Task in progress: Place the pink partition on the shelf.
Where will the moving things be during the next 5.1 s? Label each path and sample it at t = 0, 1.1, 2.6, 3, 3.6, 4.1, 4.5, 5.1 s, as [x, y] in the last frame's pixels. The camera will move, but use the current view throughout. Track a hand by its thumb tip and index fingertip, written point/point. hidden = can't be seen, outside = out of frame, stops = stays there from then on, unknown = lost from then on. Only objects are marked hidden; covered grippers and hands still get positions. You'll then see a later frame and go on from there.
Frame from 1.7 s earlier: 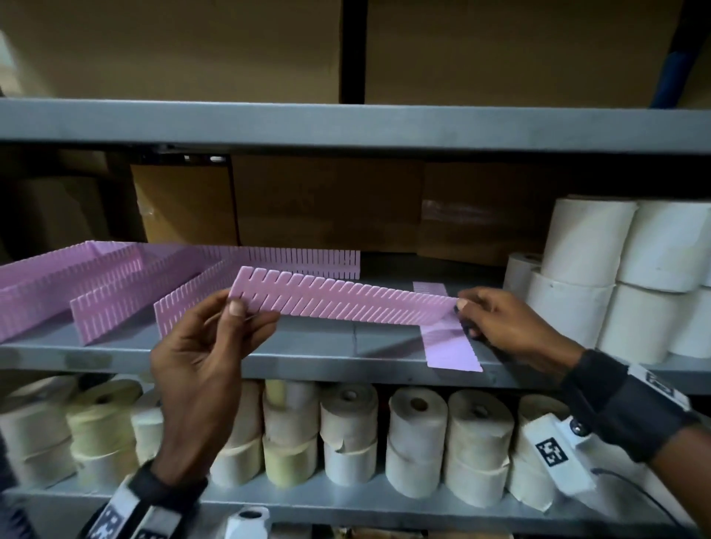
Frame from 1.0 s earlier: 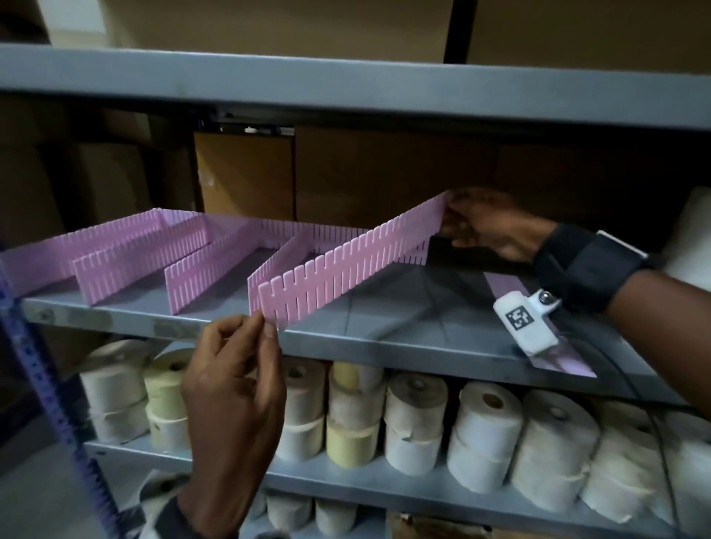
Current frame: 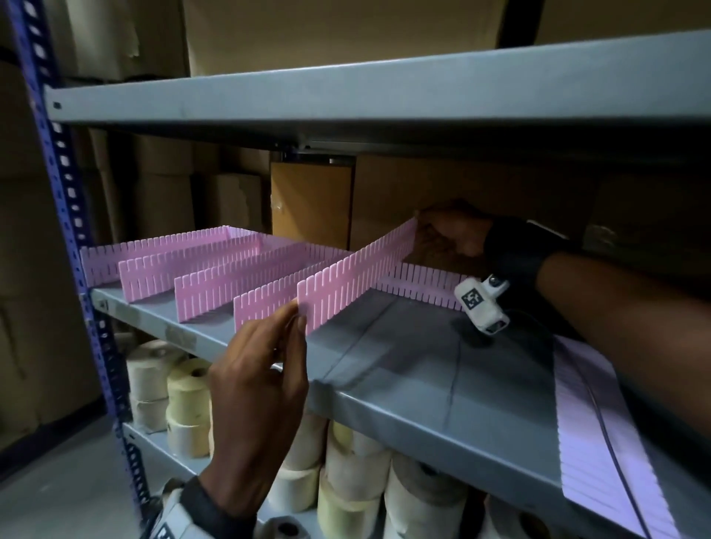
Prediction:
pink slotted partition strip: [358, 272] [357, 284] [359, 319] [360, 315] [378, 306] stops
pink slotted partition strip: [600, 428] [600, 428] [600, 428] [600, 428] [600, 428] [600, 428] [592, 427] [487, 345]
left hand: [299, 324]/[301, 305] [315, 315]/[311, 299] [316, 381]/[313, 384] [316, 381]/[313, 385] [329, 443]/[335, 423] outside/[547, 480] [585, 506]/[604, 466] [364, 335]/[374, 295]
right hand: [412, 214]/[412, 231] [402, 240]/[404, 252] [398, 258]/[401, 257] [396, 244]/[402, 245] [474, 271]/[488, 285] [647, 447]/[624, 439] [644, 432]/[624, 426] [704, 340]/[658, 365]

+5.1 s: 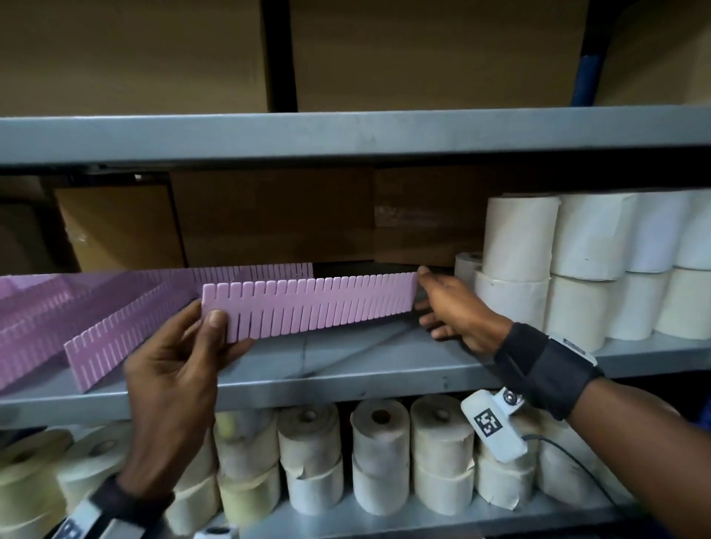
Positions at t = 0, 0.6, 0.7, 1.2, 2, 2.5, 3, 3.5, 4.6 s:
pink slotted partition strip: [313, 306] [266, 289] [268, 285] [270, 287] [262, 287] [262, 288] [268, 302] [292, 321] [295, 326]
left hand: [216, 323]/[217, 293] [149, 362]/[159, 323] [175, 361]/[181, 337] [234, 339]/[232, 329] [239, 322]/[235, 311] [240, 324]/[235, 314] [250, 339]/[248, 329] [290, 363]/[290, 352] [297, 375]/[295, 380]
right hand: [421, 265]/[409, 286] [349, 213]/[345, 235] [336, 209]/[332, 226] [311, 226]/[310, 230] [301, 231]/[301, 234] [302, 231]/[301, 234] [301, 248]/[303, 252] [304, 265]/[307, 271] [303, 265]/[306, 265]

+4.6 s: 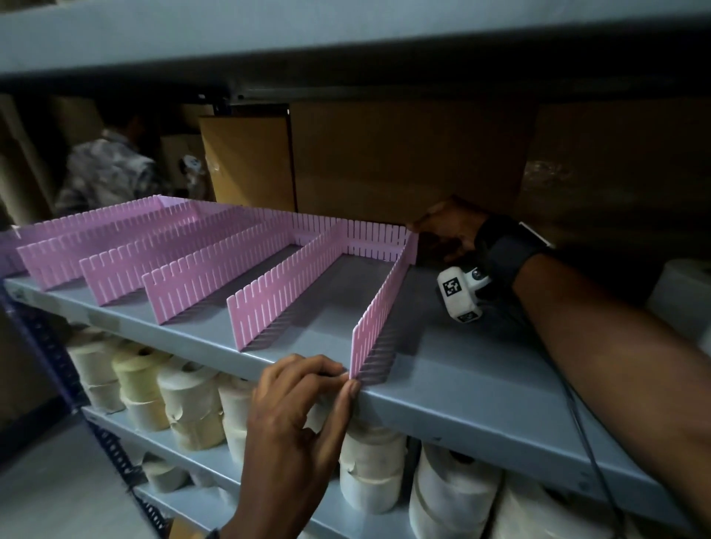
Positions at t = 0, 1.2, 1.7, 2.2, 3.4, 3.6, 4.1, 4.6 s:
pink slotted partition strip: [383, 300] [423, 275] stops
left hand: [350, 386]/[350, 388] outside/[2, 404] outside outside outside/[3, 235] outside outside/[24, 264] [18, 287]/[37, 286]
right hand: [407, 229]/[411, 229] [132, 165]/[168, 176] [42, 168]/[55, 177] [130, 180]/[129, 184] [148, 197]/[155, 195] [149, 189]/[153, 186] [181, 187]/[188, 187] [187, 198]/[191, 199]

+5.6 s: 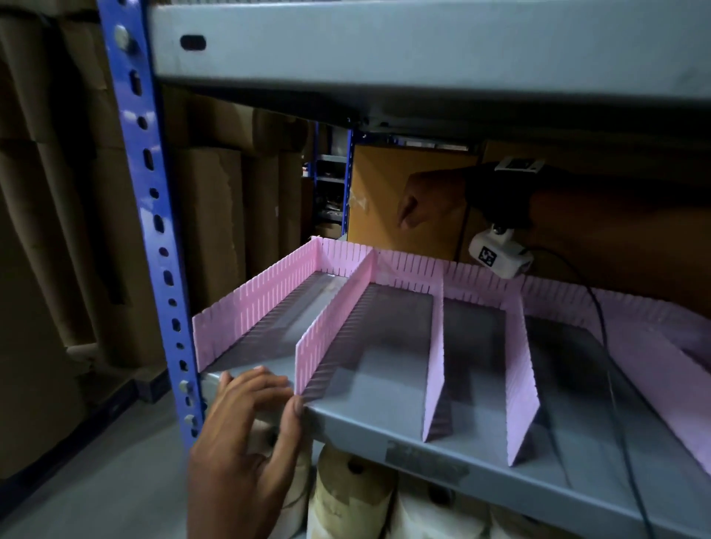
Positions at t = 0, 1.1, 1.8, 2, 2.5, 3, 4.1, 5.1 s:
pink slotted partition strip: [520, 369] [520, 369] [520, 369] [520, 369] [514, 361] [513, 358] [549, 372] [557, 377]
left hand: [293, 401]/[291, 395] [421, 434]/[413, 433] [419, 435]/[410, 445] [419, 435]/[414, 438] [531, 462]/[507, 447] [583, 481]/[563, 479] [570, 488]/[558, 492] outside
right hand: [402, 224]/[395, 223] [443, 259]/[441, 258] [445, 260]/[441, 259] [456, 229]/[461, 233] [519, 260]/[529, 257] [515, 273]/[524, 271] [540, 237]/[553, 239] [646, 287]/[638, 285]

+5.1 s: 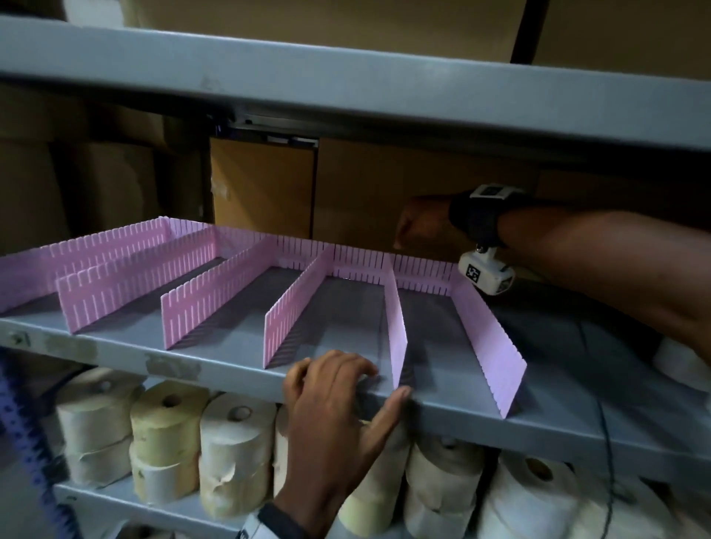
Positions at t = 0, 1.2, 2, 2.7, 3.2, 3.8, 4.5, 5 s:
pink slotted partition strip: [394, 315] [382, 317] [383, 320] [383, 320] [383, 320] [383, 320] [383, 320] [383, 325]
left hand: [402, 390]/[378, 381] [378, 389]/[370, 396] [471, 422]/[460, 412] [504, 409]/[490, 415] [502, 415]/[493, 417] [445, 453]/[446, 444] [370, 431]/[352, 392] [375, 396]/[367, 396]
right hand: [393, 245]/[397, 245] [386, 251]/[391, 254] [465, 261]/[461, 262] [462, 261]/[456, 261] [462, 264]/[456, 264] [512, 240]/[502, 238] [508, 436]/[525, 418] [512, 412]/[509, 423]

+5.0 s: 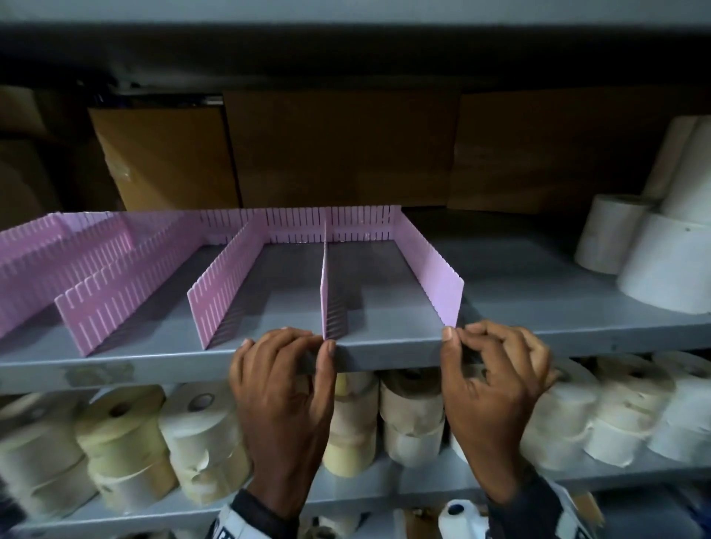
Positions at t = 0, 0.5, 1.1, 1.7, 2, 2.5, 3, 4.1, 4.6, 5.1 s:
left hand: [325, 347]/[319, 350] [324, 347]/[321, 353] [284, 360]/[285, 357] [204, 349]/[204, 351] [201, 346]/[204, 353] [89, 384]/[101, 376] [75, 366]/[82, 362] outside outside outside
right hand: [457, 330]/[456, 341] [458, 335]/[459, 337] [406, 363]/[404, 361] [330, 337]/[334, 345] [330, 341]/[335, 346] [265, 365]/[282, 360] [199, 351]/[212, 353] [57, 359]/[83, 351] [80, 355]/[85, 362] outside

